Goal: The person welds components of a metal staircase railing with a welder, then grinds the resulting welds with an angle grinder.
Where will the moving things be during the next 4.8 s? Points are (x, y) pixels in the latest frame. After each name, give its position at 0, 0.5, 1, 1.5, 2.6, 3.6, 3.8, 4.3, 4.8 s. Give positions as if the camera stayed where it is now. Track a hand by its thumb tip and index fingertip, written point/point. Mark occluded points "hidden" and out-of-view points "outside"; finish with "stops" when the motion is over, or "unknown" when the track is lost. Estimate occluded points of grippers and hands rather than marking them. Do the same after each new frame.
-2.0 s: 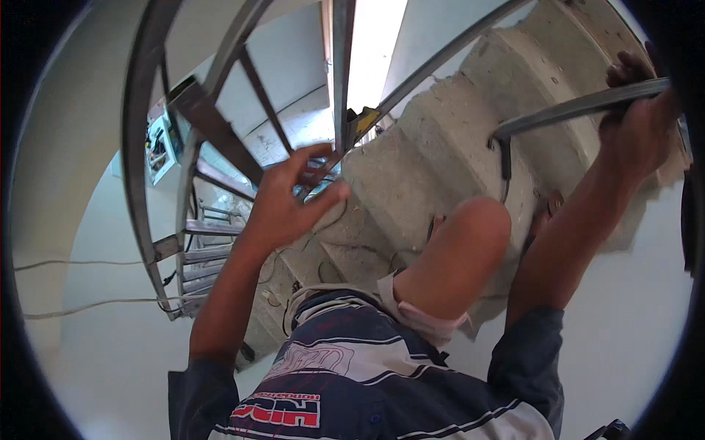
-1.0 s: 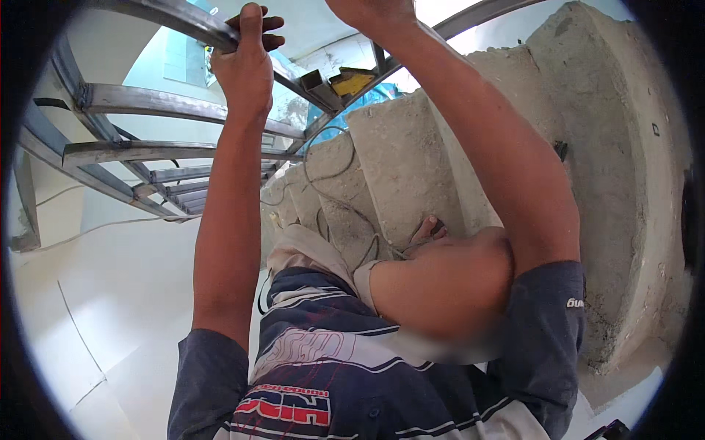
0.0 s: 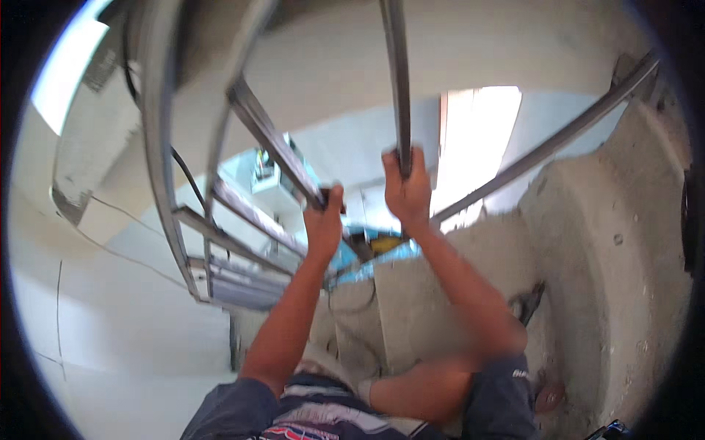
rectangular steel tube: (401, 110) (385, 106) (396, 149) (402, 159) (344, 155) (354, 162) (350, 158) (519, 138) (545, 376)
left hand: (338, 187)/(339, 201) (329, 184)/(337, 191) (276, 193)/(337, 171) (287, 180)/(341, 167) (318, 188)/(320, 189) (322, 188)/(322, 189) (319, 188)/(320, 190) (336, 223)/(295, 201) (488, 416)/(536, 367)
right hand: (384, 156)/(396, 155) (373, 159)/(385, 157) (373, 181)/(388, 161) (379, 169)/(394, 156) (372, 207)/(386, 199) (363, 222)/(400, 173) (364, 215)/(397, 174) (474, 183)/(469, 183) unknown

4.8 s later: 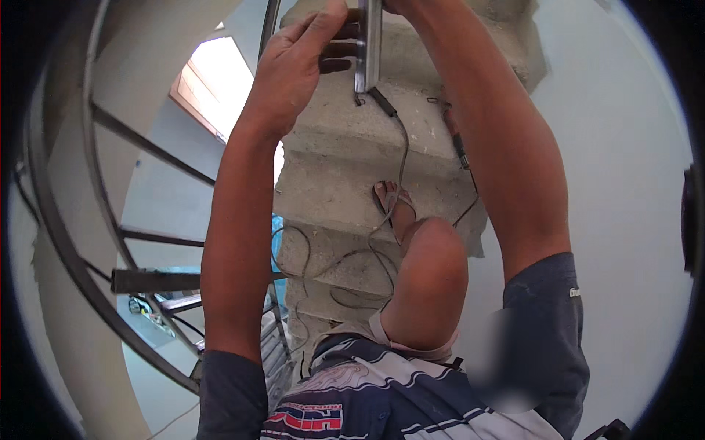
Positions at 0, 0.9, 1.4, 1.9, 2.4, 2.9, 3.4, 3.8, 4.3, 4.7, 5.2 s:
rectangular steel tube: (370, 27) (401, 111) (385, 20) (266, 93) (269, 108) (251, 104) (273, 48) (380, 51) (403, 154) (384, 163) (391, 171)
left hand: (331, 4)/(351, 21) (475, 270)/(404, 129) (321, 176)/(313, 99) (250, 62)/(303, 81) (268, 129)/(279, 118) (232, 119)/(266, 109) (238, 208)/(123, 126) (445, 214)/(490, 146) (413, 170)/(399, 164) (391, 165)/(384, 171) (403, 169)/(393, 177)

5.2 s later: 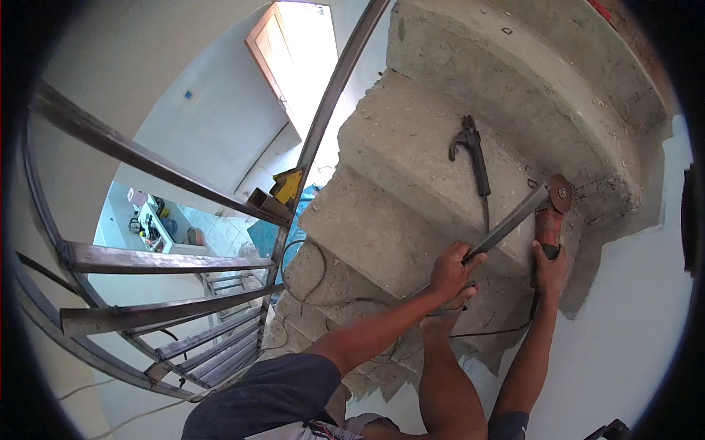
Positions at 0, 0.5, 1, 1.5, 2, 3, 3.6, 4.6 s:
rectangular steel tube: (471, 254) (468, 249) (440, 235) (452, 253) (470, 268) (468, 257) stops
red angle grinder: (549, 223) (547, 222) (546, 223) (547, 222) (548, 225) (539, 271) (541, 294) (543, 281)
left hand: (484, 254)/(467, 255) (479, 260)/(459, 254) (448, 248)/(428, 232) (472, 256)/(448, 242) (474, 266)/(468, 272) (525, 296)/(510, 284) (521, 323)/(502, 309) (529, 303)/(517, 319)
right hand: (535, 242)/(553, 244) (529, 240)/(551, 242) (530, 239)/(550, 244) (531, 238)/(550, 245) (530, 239)/(548, 247) (540, 289)/(540, 279) (547, 307)/(542, 292) (563, 288)/(551, 275)

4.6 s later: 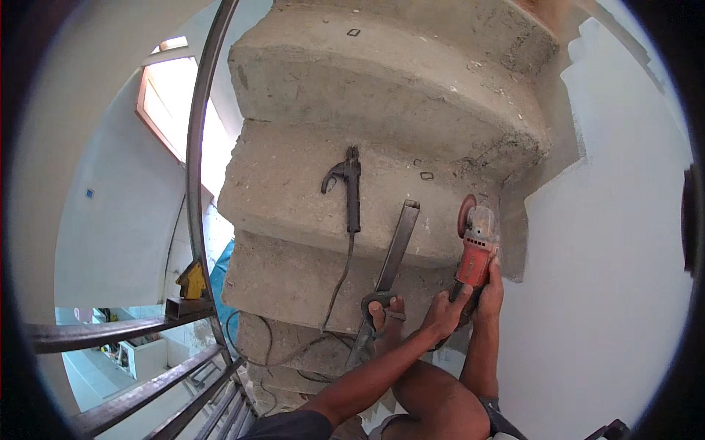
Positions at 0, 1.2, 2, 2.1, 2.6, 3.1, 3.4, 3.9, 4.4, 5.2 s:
red angle grinder: (475, 261) (463, 250) stops
left hand: (469, 288)/(466, 304) (394, 288)/(377, 279) stops
right hand: (498, 259)/(481, 252) (456, 274)/(471, 241) (452, 273)/(466, 237) (452, 274)/(465, 238) (454, 273)/(466, 237) (455, 278)/(467, 242) stops

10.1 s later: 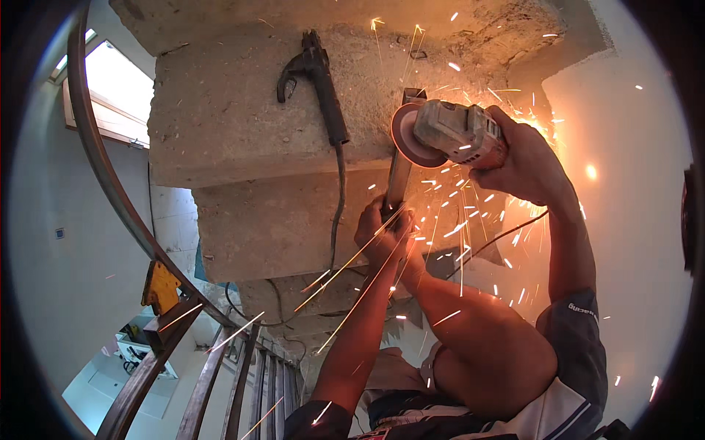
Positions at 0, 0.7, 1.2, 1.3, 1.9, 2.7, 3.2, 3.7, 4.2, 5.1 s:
rectangular steel tube: (393, 200) (393, 200) (393, 201) (390, 201) (393, 202) (400, 202) (396, 204) (397, 205) (395, 204) (397, 186)
red angle grinder: (481, 140) (477, 140) (498, 154) (497, 155) (489, 148) (495, 146) (487, 147) (486, 146) (493, 147) (507, 173)
left hand: (405, 206)/(386, 199) (402, 205)/(385, 200) (402, 208)/(383, 198) (400, 207)/(382, 199) (404, 208)/(384, 201) (409, 209)/(390, 202) (408, 211)/(388, 203) (408, 210)/(389, 202) (406, 209)/(389, 204) (415, 189)/(405, 195)
right hand: (479, 175)/(485, 131) (478, 173)/(482, 133) (494, 187)/(496, 139) (497, 190)/(499, 141) (488, 181)/(490, 134) (490, 183)/(495, 137) (488, 182)/(493, 138) (486, 181)/(491, 133) (494, 181)/(497, 135) (494, 197)/(497, 167)

